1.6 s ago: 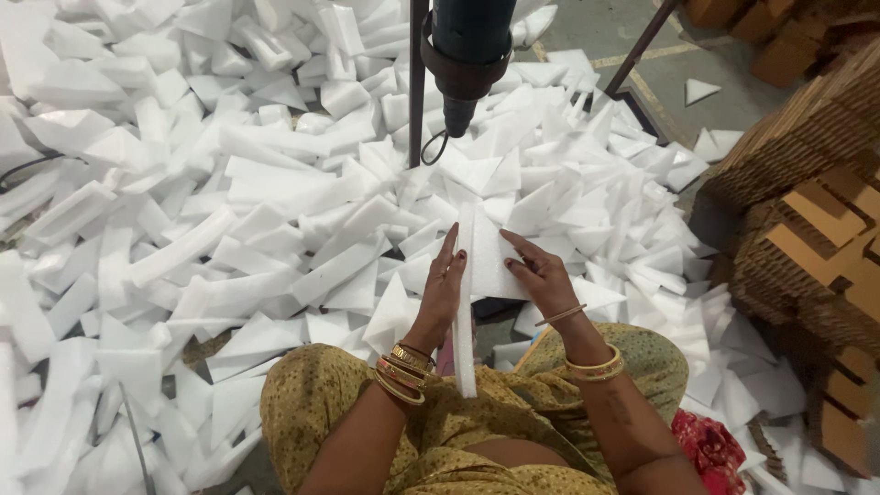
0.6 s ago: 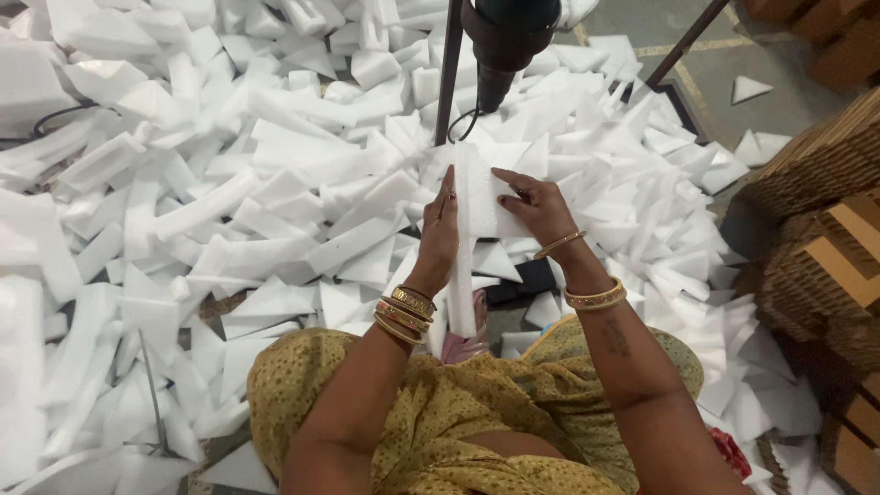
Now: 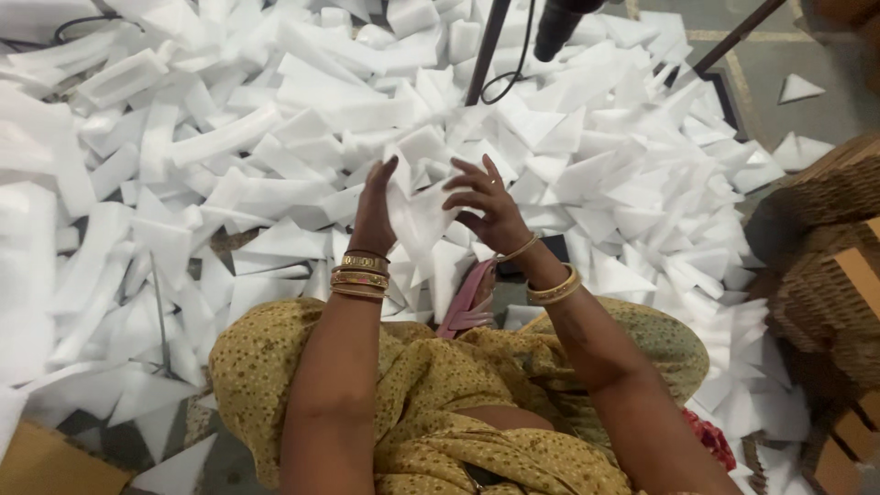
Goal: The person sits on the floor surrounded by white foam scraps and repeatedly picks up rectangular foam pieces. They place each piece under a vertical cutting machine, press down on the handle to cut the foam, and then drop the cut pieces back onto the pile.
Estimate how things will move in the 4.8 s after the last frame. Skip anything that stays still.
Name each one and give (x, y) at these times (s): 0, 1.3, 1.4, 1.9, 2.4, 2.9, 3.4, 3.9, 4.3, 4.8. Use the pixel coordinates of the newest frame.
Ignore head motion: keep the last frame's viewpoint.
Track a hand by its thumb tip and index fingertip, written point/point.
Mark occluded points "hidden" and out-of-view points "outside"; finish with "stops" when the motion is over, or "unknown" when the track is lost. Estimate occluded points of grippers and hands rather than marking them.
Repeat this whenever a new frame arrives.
white foam strip: (400, 213) (472, 233) (477, 236) (487, 236) (517, 175) (469, 221) (59, 111) hidden hidden hidden
white foam triangle: (426, 220) (500, 261) (504, 264) (514, 265) (548, 199) (497, 243) (167, 181) hidden hidden hidden
white foam triangle: hidden (508, 205) (511, 209) (519, 209) (554, 135) (500, 184) (122, 102) hidden hidden hidden
white foam triangle: hidden hidden hidden hidden hidden hidden hidden hidden (431, 224) (468, 270)
left hand: (394, 179)/(388, 143) (481, 196)/(481, 162) (486, 201)/(486, 165) (496, 199)/(494, 165) (513, 115)/(519, 86) (467, 182)/(467, 147) (25, 163)/(47, 140) (274, 257)/(275, 244) (353, 297)/(339, 266) (353, 201)/(337, 172)
right hand: (457, 216)/(452, 201) (522, 197)/(524, 173) (525, 198)/(526, 175) (534, 195)/(533, 175) (566, 111)/(562, 89) (506, 165)/(501, 143) (452, 251)/(445, 222) (456, 285)/(449, 276) (444, 238)/(451, 225) (479, 279)/(487, 275)

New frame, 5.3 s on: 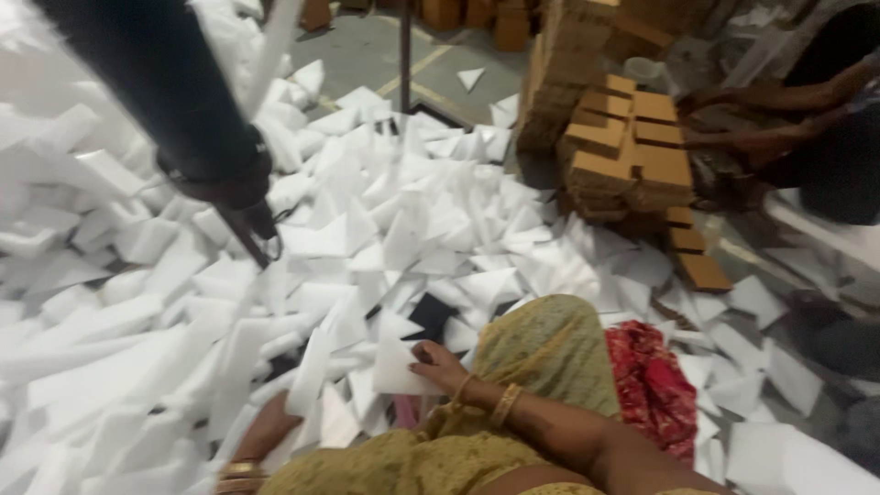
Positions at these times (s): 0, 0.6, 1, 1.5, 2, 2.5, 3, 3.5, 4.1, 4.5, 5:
white foam strip: (308, 385) (372, 337) (394, 342) (401, 351) (397, 353) (353, 300) (371, 346) (257, 402) (244, 400) (273, 409) (348, 389)
white foam triangle: (399, 366) (403, 315) (430, 304) (416, 310) (407, 308) (359, 259) (364, 295) (291, 396) (290, 395) (310, 412) (380, 393)
left hand: (311, 411)/(303, 382) (371, 312)/(364, 305) (380, 310)/(376, 290) (385, 323)/(368, 284) (378, 328)/(357, 290) (307, 267)/(305, 240) (336, 320)/(315, 291) (208, 370)/(191, 355) (213, 373)/(199, 353) (251, 356)/(237, 346) (350, 335)/(326, 316)
right hand: (412, 364)/(414, 354) (419, 318)/(411, 299) (446, 301)/(436, 274) (431, 300)/(413, 273) (421, 298)/(398, 271) (358, 241)/(334, 227) (376, 283)/(352, 262) (324, 371)/(309, 366) (395, 413)/(394, 386) (426, 309)/(418, 272) (419, 298)/(410, 270)

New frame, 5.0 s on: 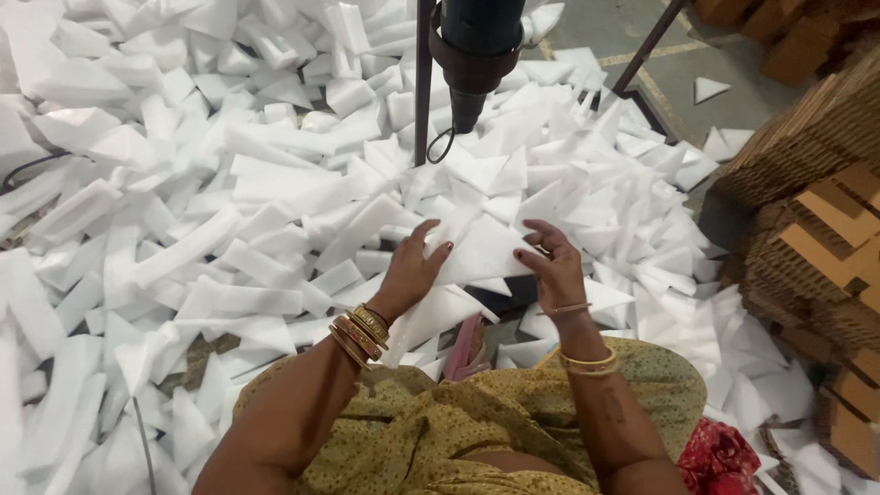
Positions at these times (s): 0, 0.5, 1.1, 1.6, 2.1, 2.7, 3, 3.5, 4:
white foam strip: (419, 289) (443, 288) (446, 280) (457, 251) (442, 260) (43, 286) hidden hidden hidden
white foam triangle: (443, 308) (469, 303) (473, 302) (484, 275) (469, 280) (162, 294) hidden hidden hidden
white foam triangle: (488, 253) (496, 245) (479, 247) (481, 219) (470, 225) (92, 252) hidden hidden hidden
white foam triangle: hidden hidden hidden hidden hidden hidden (398, 317) (386, 341) (394, 340)
left hand: (447, 247)/(436, 221) (453, 246)/(448, 215) (448, 240)/(448, 206) (448, 208)/(446, 176) (435, 211)/(435, 182) (70, 302)/(53, 280) outside (232, 322)/(193, 302) (341, 335)/(324, 306)
right hand: (521, 253)/(528, 225) (509, 260)/(515, 235) (498, 259)/(494, 226) (500, 220)/(490, 192) (485, 223)/(476, 192) (429, 251)/(428, 247) (423, 288)/(434, 258) (403, 331)/(418, 297) (405, 347)/(401, 313)

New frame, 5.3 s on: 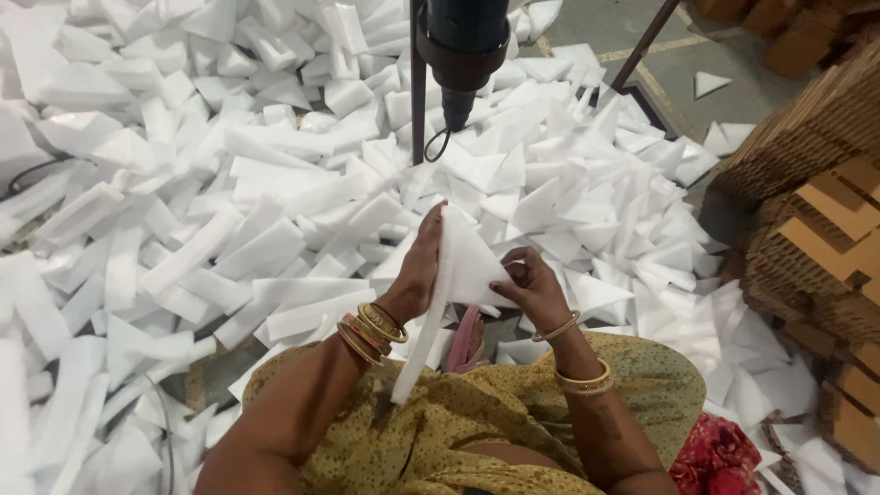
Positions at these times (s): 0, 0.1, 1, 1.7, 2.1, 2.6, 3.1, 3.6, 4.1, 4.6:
white foam strip: (433, 305) (444, 311) (441, 309) (460, 232) (449, 262) (406, 272) (331, 233) (342, 230) (324, 237) (392, 282)
white foam triangle: (474, 268) (487, 276) (470, 273) (479, 193) (471, 224) (431, 237) (368, 241) (372, 246) (350, 260) (406, 305)
white foam triangle: hidden hidden hidden hidden hidden hidden hidden (433, 280) (466, 262) (446, 264)
left hand: (440, 224)/(446, 210) (454, 231)/(449, 215) (433, 215)/(450, 203) (430, 141)/(451, 136) (431, 182)/(447, 184) (404, 212)/(404, 188) (326, 202)/(312, 189) (339, 192)/(328, 180) (346, 203)/(337, 183) (407, 239)/(406, 219)
right hand: (494, 285)/(505, 265) (497, 284)/(503, 253) (480, 275)/(474, 235) (483, 185)/(469, 156) (477, 215)/(466, 186) (444, 240)/(436, 204) (430, 263)/(439, 238) (450, 288)/(449, 274) (495, 237)/(492, 224) (476, 241)/(477, 229)

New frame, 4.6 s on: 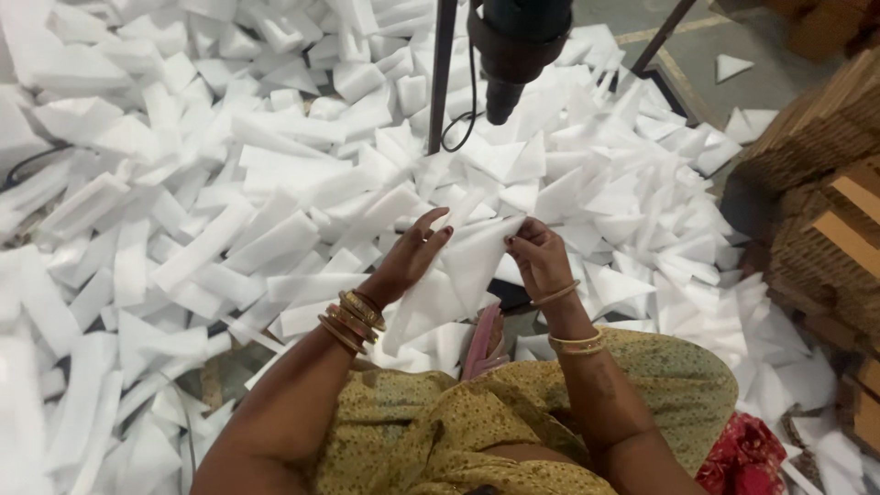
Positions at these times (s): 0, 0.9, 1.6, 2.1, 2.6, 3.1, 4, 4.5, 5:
white foam strip: (424, 275) (451, 279) (464, 280) (482, 205) (436, 265) (134, 248) hidden hidden hidden
white foam triangle: (437, 300) (475, 303) (493, 299) (514, 224) (467, 284) (225, 302) hidden hidden hidden
white foam triangle: (477, 258) (498, 253) (498, 244) (517, 165) (469, 223) (197, 238) hidden hidden hidden
white foam strip: hidden hidden hidden hidden hidden hidden (330, 316) (345, 326) (391, 276)
white foam triangle: hidden hidden hidden hidden hidden hidden hidden (429, 350) (508, 261)
left hand: (443, 231)/(440, 210) (471, 234)/(471, 208) (470, 227)/(473, 201) (478, 148)/(485, 124) (442, 210)/(444, 182) (127, 285)/(125, 261) (273, 240)/(235, 212) (334, 300)/(334, 284) (422, 251)/(419, 216)
right hand: (510, 237)/(512, 224) (512, 267)/(515, 226) (514, 246)/(513, 214) (530, 158)/(519, 128) (487, 222)/(478, 192) (447, 260)/(441, 253) (425, 374)/(418, 340) (448, 339)/(434, 328) (519, 269)/(530, 256)

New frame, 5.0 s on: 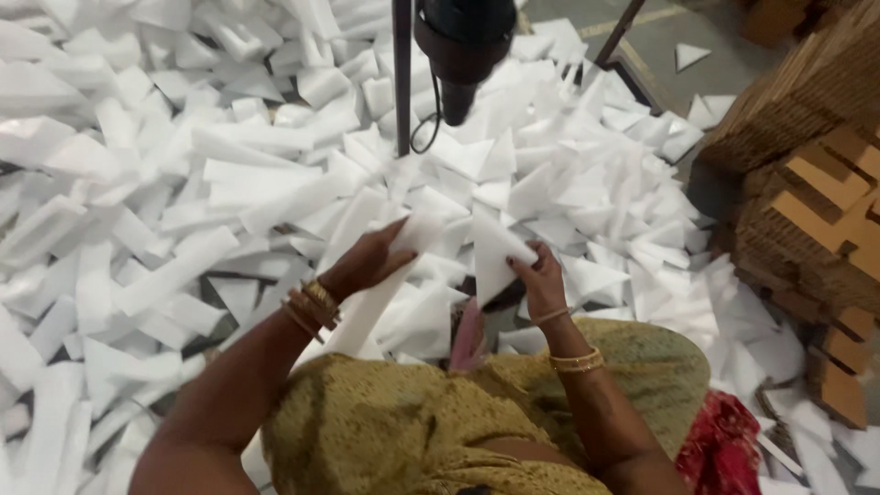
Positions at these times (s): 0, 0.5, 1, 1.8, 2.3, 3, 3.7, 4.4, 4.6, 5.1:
white foam strip: (382, 286) (464, 309) (449, 309) (454, 264) (458, 225) (388, 241) (326, 243) (425, 296) (439, 289) (449, 285)
white foam triangle: (496, 256) (496, 272) (483, 270) (480, 223) (484, 185) (421, 214) (373, 254) (459, 309) (470, 309) (481, 306)
white foam triangle: hidden hidden hidden hidden hidden hidden (422, 279) (471, 242) (474, 249) (479, 248)
left hand: (412, 257)/(402, 222) (454, 243)/(467, 236) (448, 234)/(447, 209) (436, 198)/(444, 176) (445, 149)/(455, 125) (375, 193)/(353, 178) (307, 190)/(305, 179) (431, 230)/(425, 206) (444, 230)/(439, 203) (449, 229)/(444, 204)
right hand: (509, 263)/(518, 248) (480, 289)/(488, 270) (493, 264)/(491, 229) (485, 215)/(477, 187) (490, 169)/(481, 143) (445, 227)/(441, 192) (426, 327)/(414, 298) (495, 256)/(494, 235) (498, 261)/(492, 227) (494, 252)/(485, 224)

